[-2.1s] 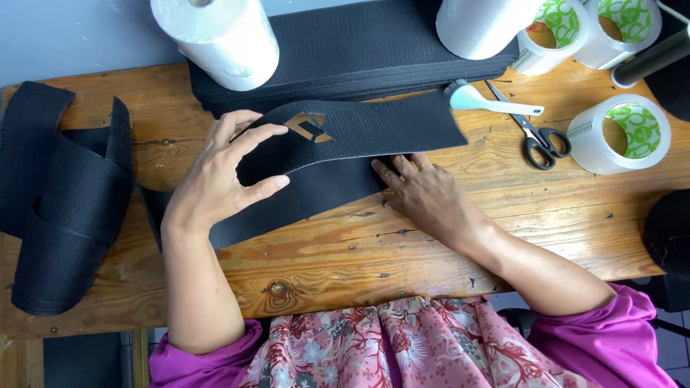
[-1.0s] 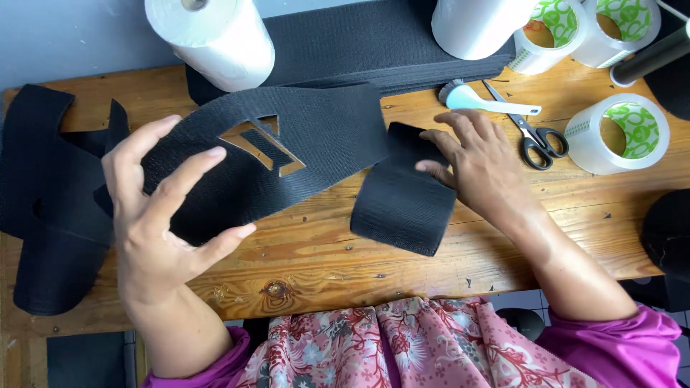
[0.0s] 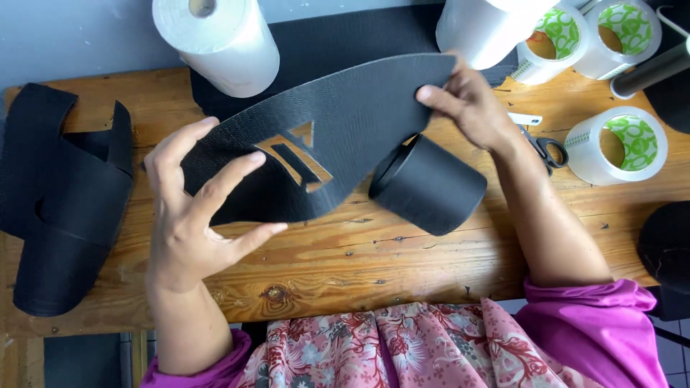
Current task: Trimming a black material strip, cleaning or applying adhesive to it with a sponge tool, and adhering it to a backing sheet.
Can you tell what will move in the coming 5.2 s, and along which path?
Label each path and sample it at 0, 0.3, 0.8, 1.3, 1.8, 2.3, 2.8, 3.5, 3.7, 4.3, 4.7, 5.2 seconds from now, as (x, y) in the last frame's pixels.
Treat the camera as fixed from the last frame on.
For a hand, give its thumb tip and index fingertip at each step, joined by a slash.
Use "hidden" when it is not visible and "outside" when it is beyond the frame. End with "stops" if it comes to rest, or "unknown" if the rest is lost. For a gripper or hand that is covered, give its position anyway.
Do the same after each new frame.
black strip with logo cutout and white printed backing: (307, 145) (314, 128) (267, 150) (261, 147) (285, 181) (295, 186) (342, 153) (362, 124) stops
plain black material strip: (429, 185) (429, 185) (429, 185) (450, 208) (462, 181) (570, 137) (544, 192) (402, 169) (376, 168) (352, 156) (360, 141) (365, 145)
left hand: (286, 219)/(257, 156) (279, 190)/(256, 128) (237, 155)/(223, 130) (264, 153)/(248, 115) (304, 189)/(298, 130) (300, 213)/(338, 166) (399, 185)/(403, 134) (317, 172)/(294, 98) (293, 155)/(251, 86) (237, 140)/(219, 112) (254, 144)/(194, 115) (242, 152)/(215, 130)
right hand: (422, 93)/(423, 74) (454, 65)/(478, 53) (398, 128)/(425, 55) (417, 186)/(428, 165) (450, 145)/(461, 142) (635, 115)/(632, 105) (629, 183)/(606, 160) (455, 152)/(485, 135) (451, 173)/(469, 162) (484, 182)/(499, 166) (500, 139)/(541, 147) (520, 139)/(534, 143)

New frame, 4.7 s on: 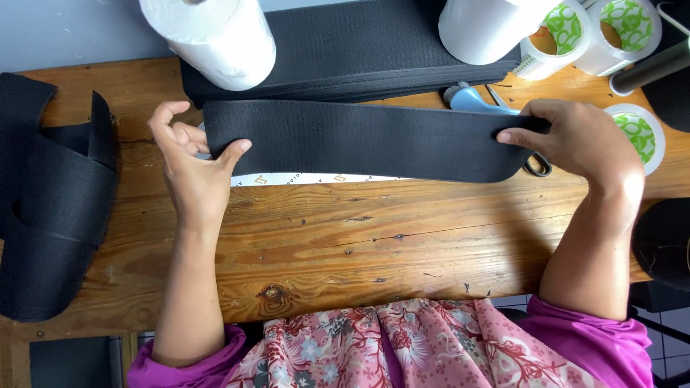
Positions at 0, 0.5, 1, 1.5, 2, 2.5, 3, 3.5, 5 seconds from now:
plain black material strip: (367, 140) (377, 144) (355, 153) (348, 151) (342, 148) (335, 155) (322, 147) (326, 151) (339, 155)
left hand: (249, 140)/(186, 109) (237, 148)/(208, 124) (202, 152)/(178, 106) (192, 151)/(188, 128) (195, 146)/(189, 137) (189, 142)/(192, 132) (181, 148)/(165, 147) (208, 158)/(201, 126) (312, 168)/(301, 144)
right hand: (501, 135)/(542, 144) (520, 135)/(535, 139) (496, 150)/(493, 137) (487, 135)/(479, 123) (472, 139)/(466, 115) (420, 209)/(422, 151) (441, 146)/(441, 143) (445, 134)/(441, 133) (401, 152)/(404, 142)

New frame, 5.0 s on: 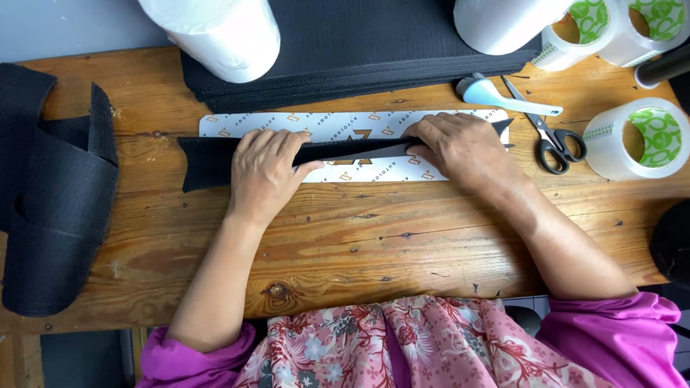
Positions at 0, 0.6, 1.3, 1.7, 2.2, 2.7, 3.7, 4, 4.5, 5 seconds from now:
plain black material strip: (345, 151) (346, 164) (341, 153) (339, 156) (348, 151) (355, 143) (366, 154) (370, 151) (376, 150) (378, 159)
left hand: (317, 163)/(306, 139) (340, 174)/(341, 145) (330, 162)/(326, 144) (334, 166)/(329, 146) (304, 165)/(296, 145) (261, 157)/(246, 149) (289, 172)/(281, 141) (285, 159)/(281, 155) (294, 167)/(296, 141) (327, 172)/(327, 149)
right hand: (409, 149)/(413, 138) (376, 170)/(373, 139) (438, 151)/(438, 127) (422, 166)/(423, 129) (412, 145)/(423, 144) (434, 139)/(439, 133) (424, 155)/(425, 135) (418, 149)/(420, 141) (409, 151)/(410, 137) (389, 160)/(390, 151)

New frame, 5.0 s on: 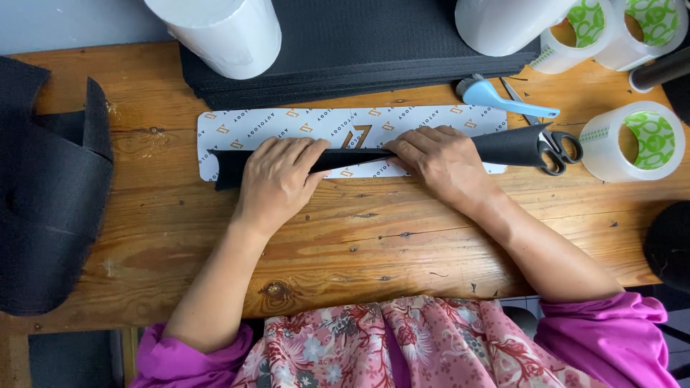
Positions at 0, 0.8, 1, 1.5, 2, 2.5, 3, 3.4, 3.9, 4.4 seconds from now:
black strip with logo cutout and white printed backing: (353, 140) (353, 140) (353, 140) (353, 140) (353, 140) (357, 119) stops
plain black material strip: (377, 156) (353, 151) (350, 148) (348, 139) (347, 140) (348, 142) (346, 135) (343, 136) (344, 137) (339, 142)
light blue handled brush: (500, 101) (500, 101) (500, 101) (500, 101) (500, 101) (505, 94) (496, 95) (488, 88) (521, 89) (521, 89)
left hand: (326, 169)/(326, 146) (309, 158)/(305, 150) (307, 157)/(302, 148) (297, 153)/(293, 138) (295, 157)/(290, 137) (295, 158)/(290, 135) (285, 151)/(279, 132) (292, 150)/(280, 133) (295, 152)/(282, 135) (286, 154)/(280, 134)
right hand: (389, 157)/(391, 148) (421, 149)/(424, 144) (431, 156)/(434, 134) (446, 136)/(449, 131) (449, 140)/(452, 127) (455, 139)/(452, 120) (458, 130)/(464, 120) (470, 132)/(478, 109) (474, 133)/(487, 126) (448, 154)/(450, 122)

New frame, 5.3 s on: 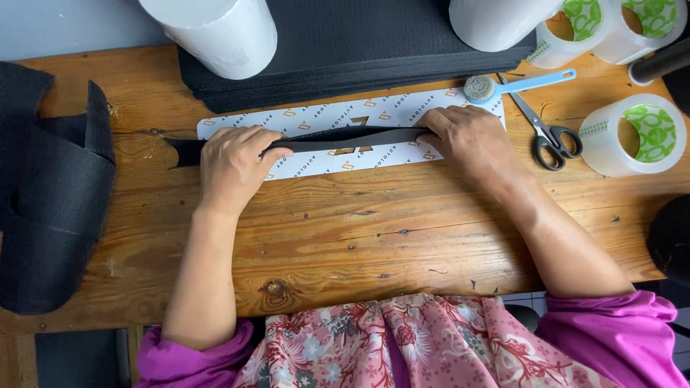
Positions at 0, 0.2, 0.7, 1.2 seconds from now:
left hand: (289, 149)/(281, 136) (288, 160)/(281, 118) (303, 183)/(296, 121) (277, 179)/(268, 121)
right hand: (421, 136)/(427, 128) (423, 155)/(419, 116) (416, 181)/(403, 123) (426, 151)/(421, 134)

